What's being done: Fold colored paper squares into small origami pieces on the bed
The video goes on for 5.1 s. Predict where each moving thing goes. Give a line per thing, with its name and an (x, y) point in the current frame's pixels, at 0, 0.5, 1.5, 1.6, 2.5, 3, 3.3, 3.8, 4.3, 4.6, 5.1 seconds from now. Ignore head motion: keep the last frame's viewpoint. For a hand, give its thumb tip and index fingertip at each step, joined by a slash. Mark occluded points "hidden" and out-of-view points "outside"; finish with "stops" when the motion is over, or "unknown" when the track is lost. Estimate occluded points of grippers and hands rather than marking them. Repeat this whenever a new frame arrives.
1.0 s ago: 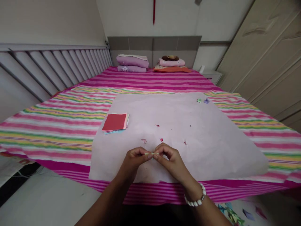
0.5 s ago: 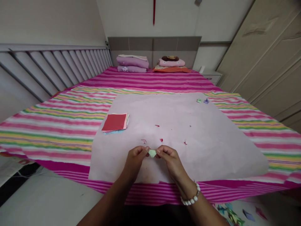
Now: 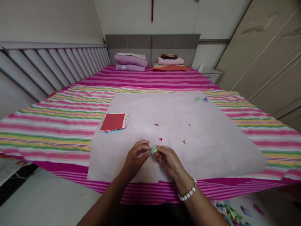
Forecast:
light green folded paper piece: (153, 151) (151, 147) (151, 143) stops
left hand: (150, 152)/(151, 150) (152, 147)/(152, 146) (151, 141)/(151, 142) (150, 141)/(151, 142) (148, 143)/(150, 144) (147, 143)/(149, 144) (148, 144)/(150, 145) (146, 143)/(148, 144) stops
right hand: (156, 146)/(158, 151) (154, 146)/(153, 143) (155, 141)/(152, 142) (154, 142)/(152, 143) stops

